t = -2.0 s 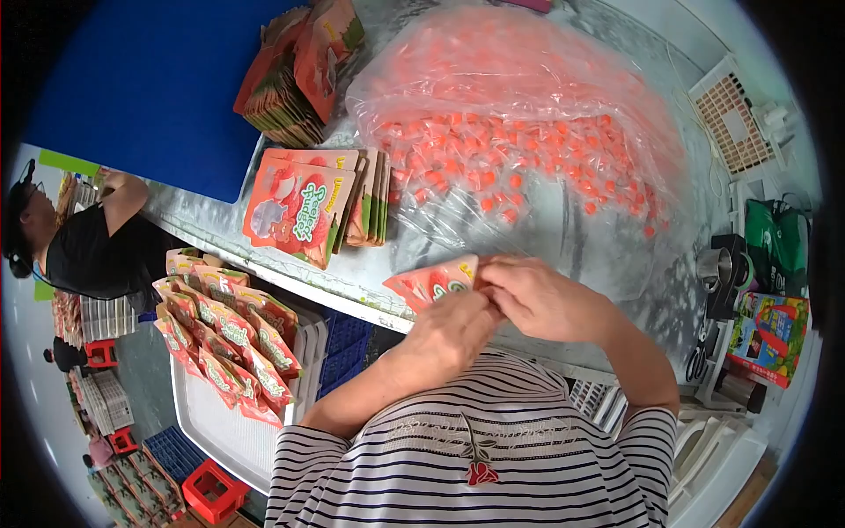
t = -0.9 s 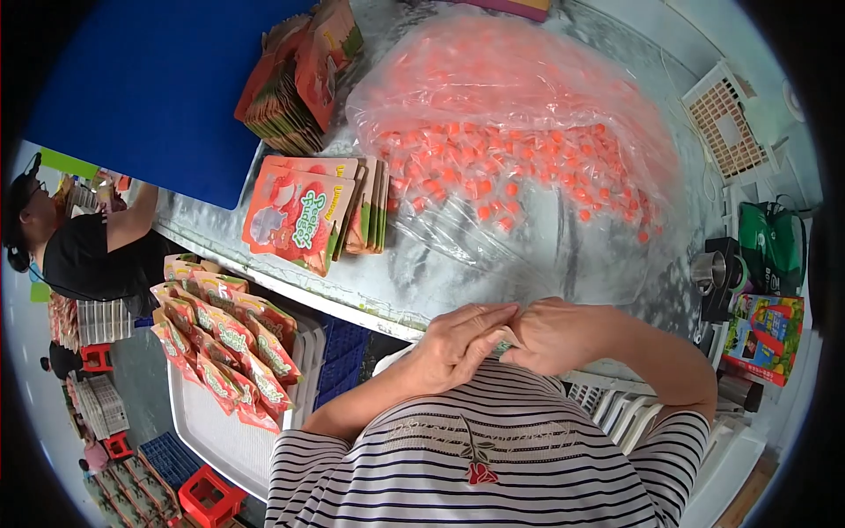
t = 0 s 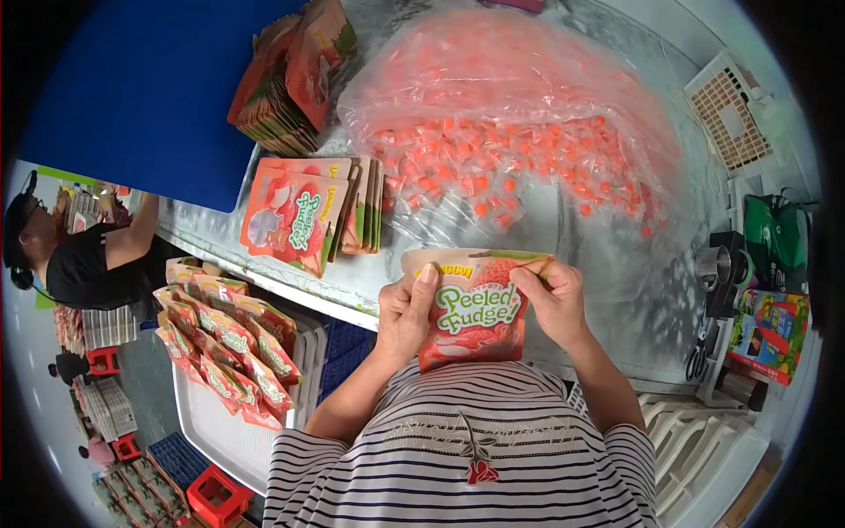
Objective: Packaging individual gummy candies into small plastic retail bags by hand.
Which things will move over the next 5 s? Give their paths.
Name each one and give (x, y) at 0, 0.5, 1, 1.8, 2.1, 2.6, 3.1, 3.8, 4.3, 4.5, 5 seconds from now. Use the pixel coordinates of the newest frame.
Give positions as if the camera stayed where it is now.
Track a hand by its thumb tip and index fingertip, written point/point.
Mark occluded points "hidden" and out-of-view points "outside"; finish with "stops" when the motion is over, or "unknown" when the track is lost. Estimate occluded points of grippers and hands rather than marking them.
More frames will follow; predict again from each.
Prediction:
red Peeled Fudge pouch: (474, 308) (474, 312) (474, 308) (322, 313) (210, 365) (173, 369) (172, 354) stops
red Peeled Fudge pouch: (296, 218) (296, 218) (296, 218) (296, 218) (296, 218) (296, 218) (296, 218) (294, 212) (289, 208) (339, 234) (437, 282)
left hand: (430, 268)/(452, 287) (464, 287)/(467, 274) (454, 276)/(463, 280) (469, 300)/(375, 242) (346, 297)/(294, 261) (214, 365)/(187, 357) (246, 302)/(223, 285) (337, 241)/(322, 223) (323, 239)/(318, 234) (381, 269)/(379, 258) (422, 268)/(420, 229)
right hand: (514, 274)/(510, 270) (500, 280)/(490, 272) (506, 275)/(490, 271) (429, 305)/(415, 262) (322, 376)/(292, 336) (403, 318)/(382, 295) (479, 275)/(473, 276) (467, 287)/(460, 285) (465, 289)/(459, 287) (452, 290)/(445, 287) (481, 279)/(485, 288)

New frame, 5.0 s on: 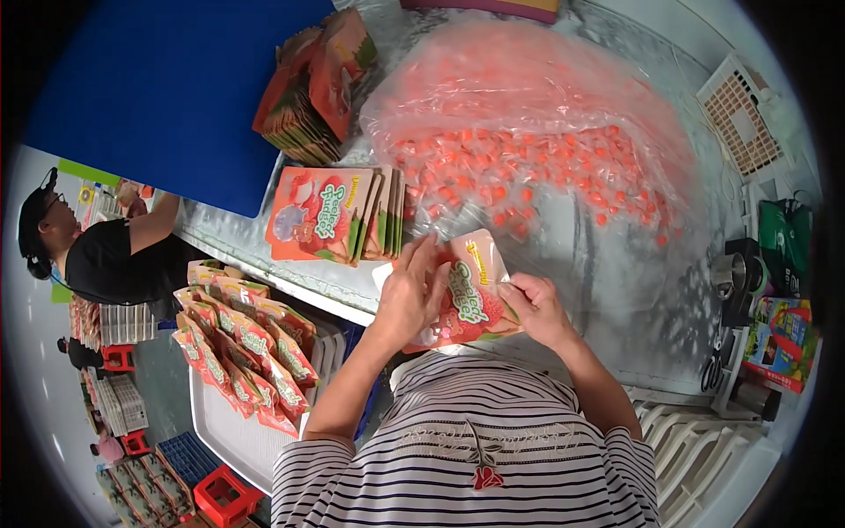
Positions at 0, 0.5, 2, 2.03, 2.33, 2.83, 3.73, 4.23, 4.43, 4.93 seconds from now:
red Peeled Fudge pouch: (456, 290) (447, 316) (445, 331) (444, 330) (443, 329) (442, 329) (448, 329) (438, 319) (440, 317) (450, 316)
handful of wrapped red gummies: (510, 211) (510, 211) (511, 206) (510, 205) (510, 224) (521, 263) (545, 267) (490, 287) (489, 294) hidden
left hand: (441, 276)/(440, 238) (452, 328)/(476, 297) (471, 343)/(464, 334) (470, 343)/(463, 334) (470, 341)/(462, 331) (465, 339)/(459, 328) (467, 333)/(470, 317) (479, 333)/(483, 315) (480, 332)/(491, 310) (479, 335)/(489, 309)
right hand: (499, 288)/(503, 297) (484, 310)/(500, 326) (497, 206)/(504, 190) (498, 206)/(505, 191) (505, 221)/(510, 206) (534, 261)/(539, 240) (530, 268)/(529, 258) (494, 272)/(489, 265) (492, 289)/(491, 280) (548, 339)/(551, 321)

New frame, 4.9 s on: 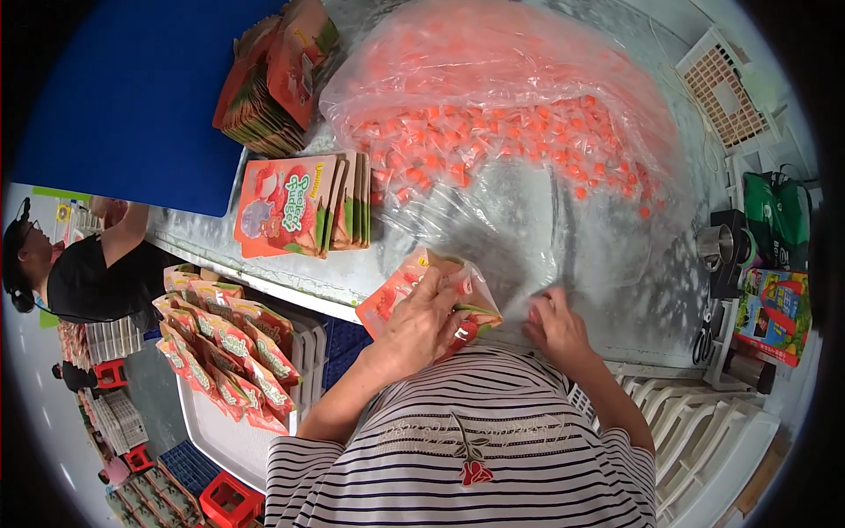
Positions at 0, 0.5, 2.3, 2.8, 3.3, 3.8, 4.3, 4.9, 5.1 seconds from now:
red Peeled Fudge pouch: (425, 301) (418, 304) (403, 306) (407, 306) (406, 307) (424, 298) stops
handful of wrapped red gummies: hidden hidden hidden (527, 225) (504, 217) (538, 245) (479, 268) (473, 289) (477, 287)
left hand: (458, 319)/(466, 291) (469, 328)/(473, 307) (447, 323)/(436, 319) (442, 321)/(433, 319) (445, 323)/(435, 320) (461, 318)/(455, 306) (473, 325)/(477, 307) (473, 332)/(479, 317) (470, 331)/(473, 315)
right hand: (531, 318)/(533, 299) (483, 297)/(481, 284) (500, 257)/(501, 218) (566, 214)/(563, 195) (492, 229)/(499, 203) (525, 250)/(525, 236) (472, 267)/(479, 246) (490, 302)/(474, 263) (502, 302)/(489, 264)

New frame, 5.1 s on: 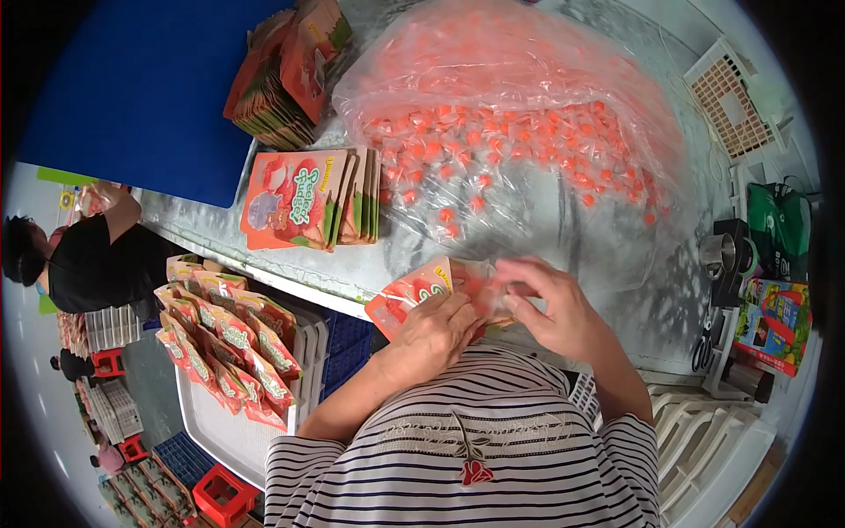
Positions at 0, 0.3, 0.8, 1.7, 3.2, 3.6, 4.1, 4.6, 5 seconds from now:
red Peeled Fudge pouch: (429, 298) (431, 303) (439, 303) (434, 305) (429, 306) (420, 315) (441, 301) (426, 299) (422, 295)
handful of wrapped red gummies: hidden hidden hidden (476, 217) (492, 241) (486, 237) (525, 261) (466, 262) (459, 272)
left hand: (474, 329)/(478, 313) (482, 336)/(488, 320) (469, 332)/(462, 326) (470, 334)/(463, 327) (448, 340)/(444, 331) (421, 337)/(415, 334) (458, 321)/(456, 312) (478, 324)/(475, 315) (467, 319)/(468, 304)
right hand: (508, 302)/(496, 263) (493, 303)/(481, 284) (484, 196)/(485, 191) (469, 222)/(482, 180) (511, 223)/(514, 199) (474, 261)/(475, 210) (511, 260)/(512, 250) (459, 241)/(466, 240) (471, 281)/(458, 258)

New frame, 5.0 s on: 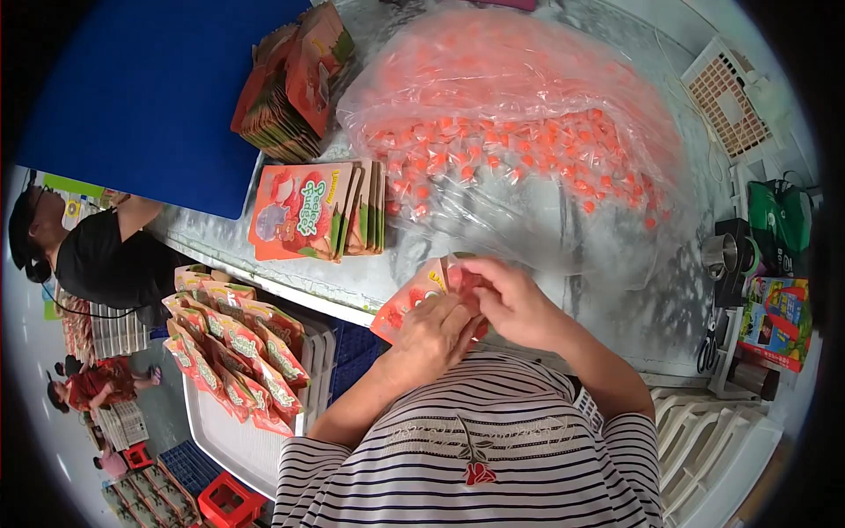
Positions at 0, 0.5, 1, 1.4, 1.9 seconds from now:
red Peeled Fudge pouch: (426, 304) (439, 308) (460, 286) (480, 304) (500, 308)
left hand: (470, 326)/(471, 311) (492, 343)/(496, 332) (491, 336)/(490, 317) (473, 312)/(480, 262) (481, 321)/(492, 281)
right hand: (473, 288)/(461, 266) (492, 312)/(476, 301) (516, 331)/(504, 313) (531, 326)/(519, 311) (516, 366)/(504, 309)

